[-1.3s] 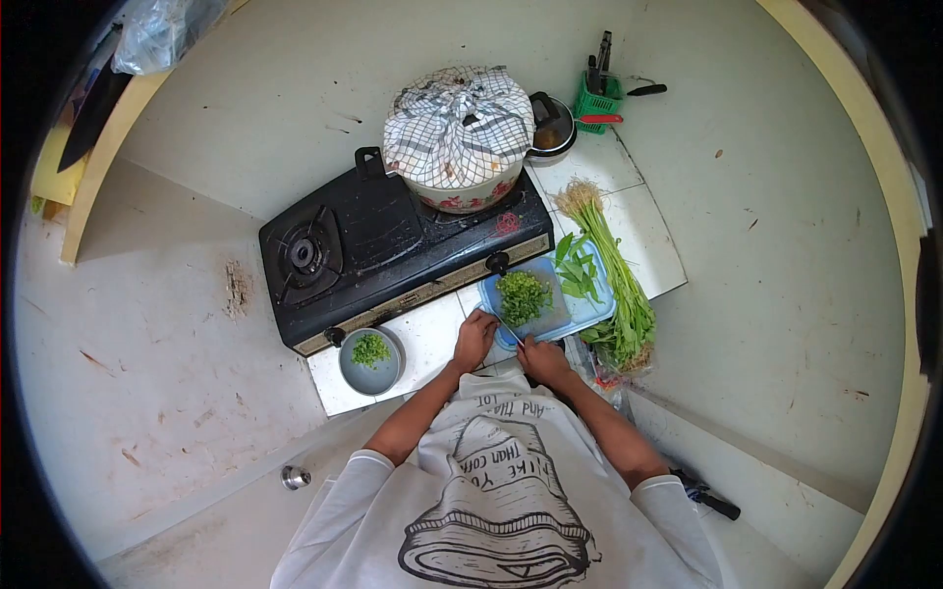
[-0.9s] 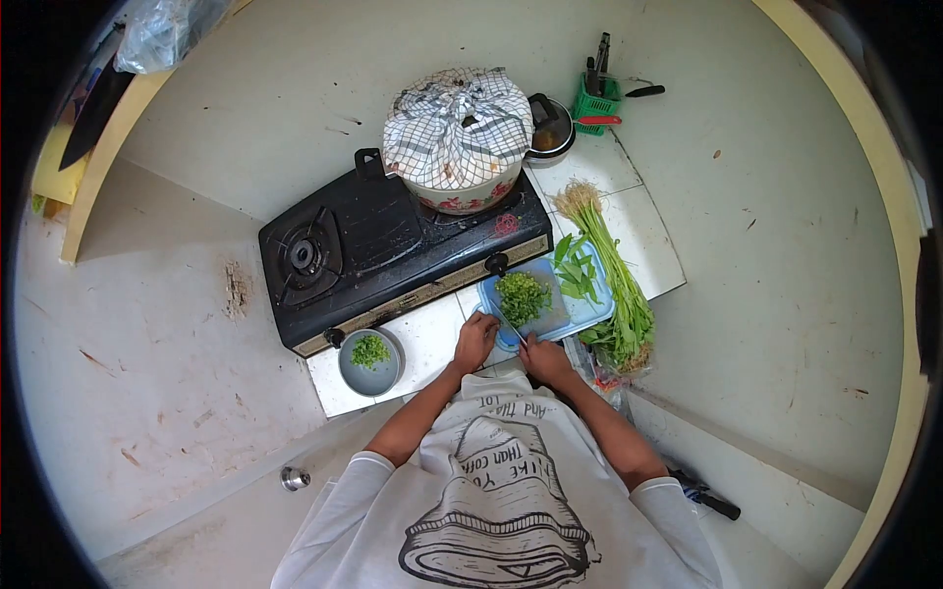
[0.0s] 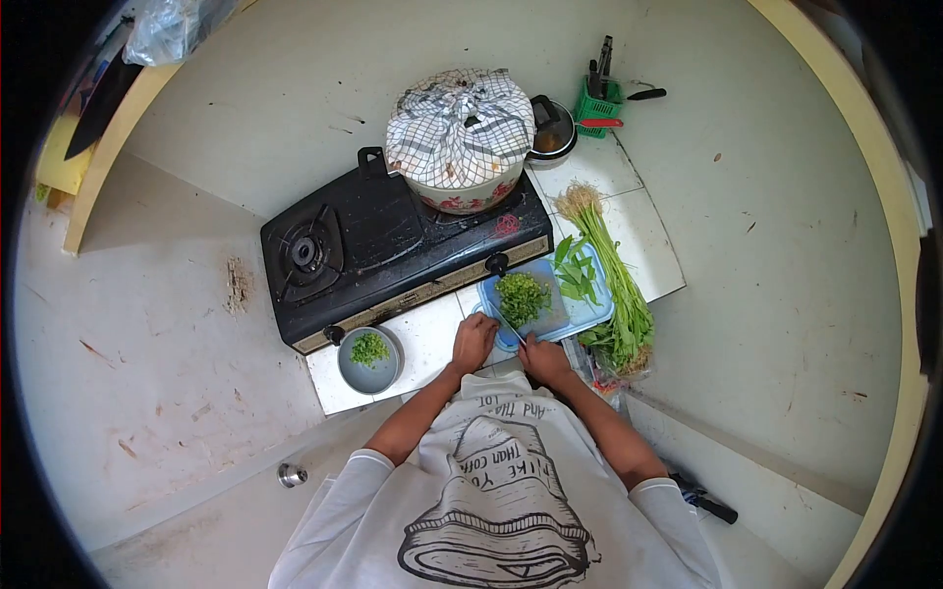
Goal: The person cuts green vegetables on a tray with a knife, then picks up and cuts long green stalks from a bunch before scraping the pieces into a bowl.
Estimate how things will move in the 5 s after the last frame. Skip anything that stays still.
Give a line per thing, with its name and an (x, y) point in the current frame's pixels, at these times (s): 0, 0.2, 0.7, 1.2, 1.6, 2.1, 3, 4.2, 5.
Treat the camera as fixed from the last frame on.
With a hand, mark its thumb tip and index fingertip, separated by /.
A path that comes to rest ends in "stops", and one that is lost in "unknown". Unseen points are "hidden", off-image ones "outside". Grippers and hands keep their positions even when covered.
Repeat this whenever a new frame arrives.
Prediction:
kitchen knife with dark red handle: (510, 327) (510, 328) (506, 332) (509, 333) (505, 333) (508, 336) (515, 328) (604, 298) (621, 314)
small handful of green stalks: (494, 324) (492, 324) (490, 327) (487, 327) (483, 326) (483, 327) (497, 328) (566, 255) (570, 271)
left hand: (493, 330)/(496, 326) (495, 327)/(497, 324) (493, 330)/(495, 328) (495, 327)/(491, 320) (496, 327)/(481, 315) (496, 327)/(479, 317) (503, 329)/(507, 310) (560, 266)/(566, 259) (560, 277)/(563, 278)
right hand: (520, 349)/(533, 344) (521, 352)/(533, 348) (515, 353)/(528, 349) (518, 355)/(530, 350) (514, 352)/(526, 347) (518, 357)/(530, 350) (528, 347)/(540, 341) (600, 318)/(605, 323) (614, 335)/(613, 342)

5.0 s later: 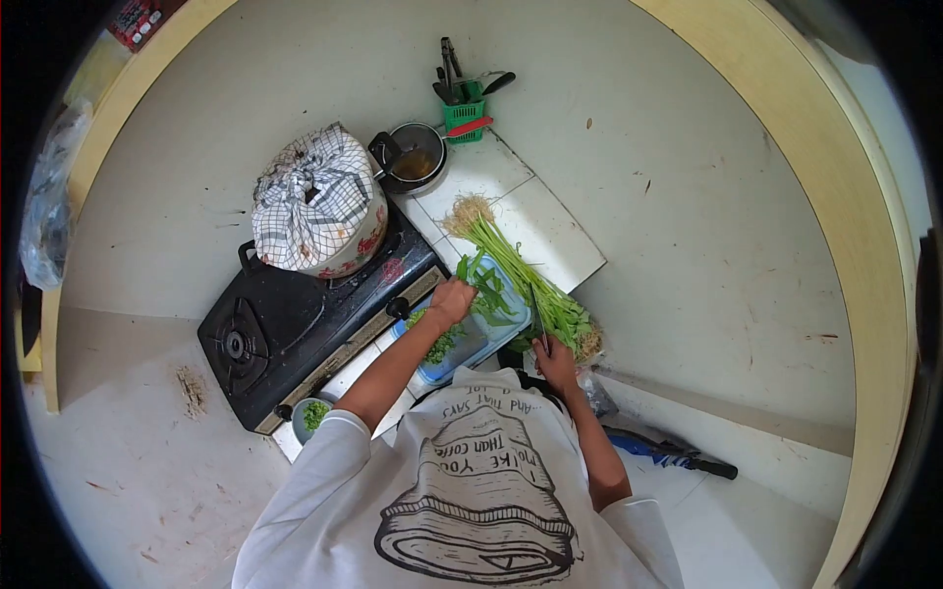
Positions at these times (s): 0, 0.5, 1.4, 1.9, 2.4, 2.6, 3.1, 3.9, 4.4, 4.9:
kitchen knife with dark red handle: (538, 317) (527, 311) (534, 310) (538, 313) (542, 317) (541, 318) (537, 305) (522, 254) (520, 257) (517, 278)
small handful of green stalks: (473, 290) (469, 290) (487, 274) (492, 278) (510, 311) (511, 314) (498, 306) (486, 297) (486, 298) (487, 313)
left hand: (465, 300)/(468, 299) (462, 301)/(466, 299) (480, 276)/(484, 276) (487, 281)/(491, 279) (500, 316)/(505, 313) (502, 321)/(507, 316) (497, 307)/(498, 304) (472, 301)/(474, 296) (477, 305)/(476, 303) (478, 316)/(482, 313)
right hand: (535, 341)/(538, 346) (525, 334)/(530, 340) (532, 332)/(536, 339) (535, 334)/(539, 342) (538, 340)/(540, 346) (537, 340)/(539, 346) (530, 332)/(535, 336) (506, 287)/(512, 287) (503, 288)/(510, 288) (497, 308)/(504, 305)

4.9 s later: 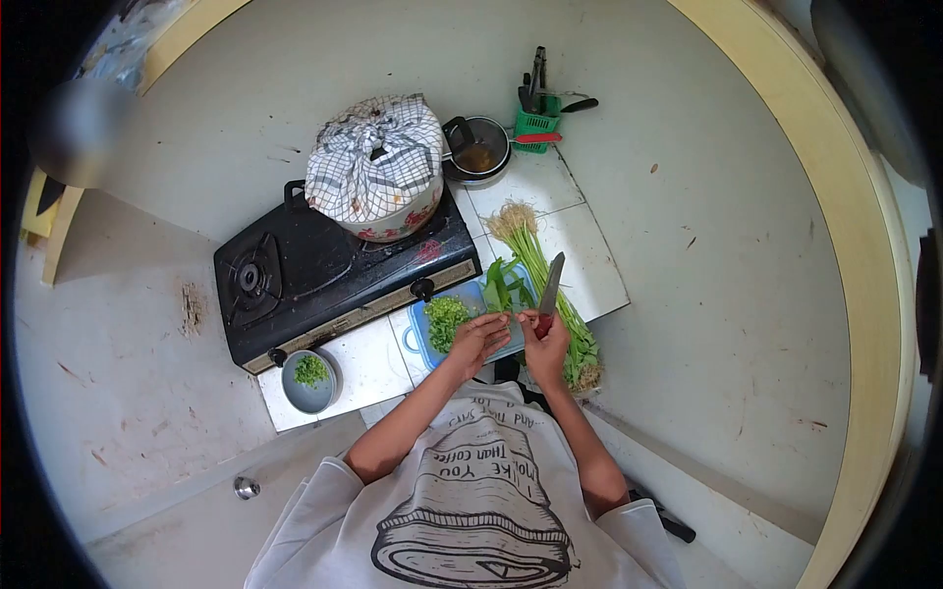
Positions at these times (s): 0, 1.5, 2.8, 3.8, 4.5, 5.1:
kitchen knife with dark red handle: (550, 293) (480, 337) (447, 340) (446, 354) stops
small handful of green stalks: (510, 318) (451, 378) (422, 344) stops
left hand: (501, 318)/(505, 317) (441, 384)/(449, 376) (418, 352)/(419, 346) stops
right hand: (522, 315)/(530, 315) (465, 373)/(472, 367) (458, 358)/(472, 357) (458, 379)/(473, 375) (457, 376)/(472, 374) (451, 374)/(466, 371)

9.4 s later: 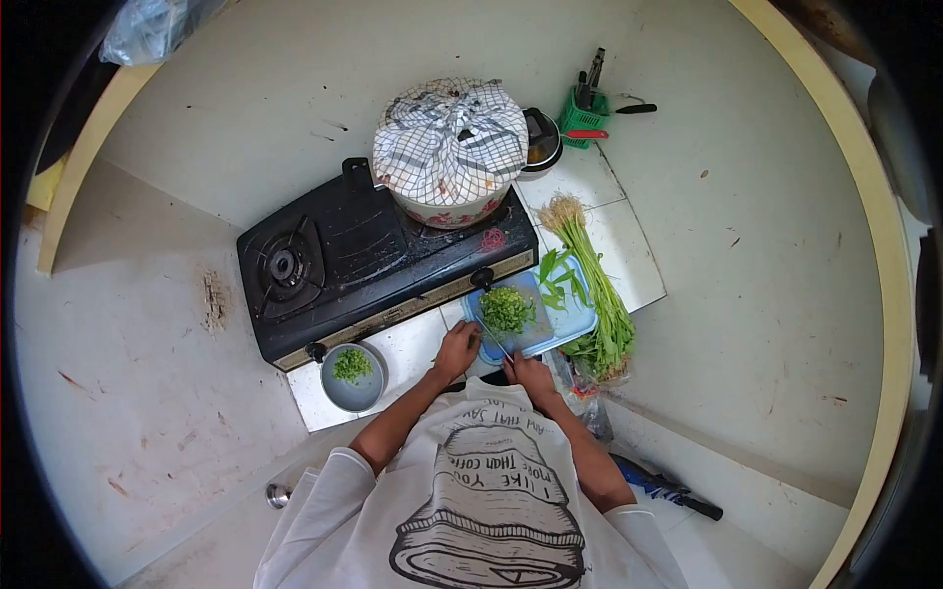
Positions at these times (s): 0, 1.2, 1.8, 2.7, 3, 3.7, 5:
kitchen knife with dark red handle: (497, 343) (548, 328) (540, 332) (563, 298) (561, 286) (564, 306) (559, 272)
blue plastic tray: (530, 311) (531, 311) (521, 321) (493, 328) stops
small handful of green stalks: (480, 337) (467, 336) (458, 346) (429, 355) (436, 349) (445, 341) (433, 338)
left hand: (478, 339)/(480, 334) (470, 339)/(471, 334) (461, 351)/(464, 345) (435, 354)/(434, 348) (444, 347)/(443, 341) (454, 340)/(454, 335) (439, 339)/(437, 333)
right hand: (504, 362)/(517, 361) (548, 346)/(555, 347) (540, 355)/(547, 349) (560, 317)/(562, 329) (564, 302)/(572, 307) (564, 326)/(572, 331) (551, 293)/(551, 290)

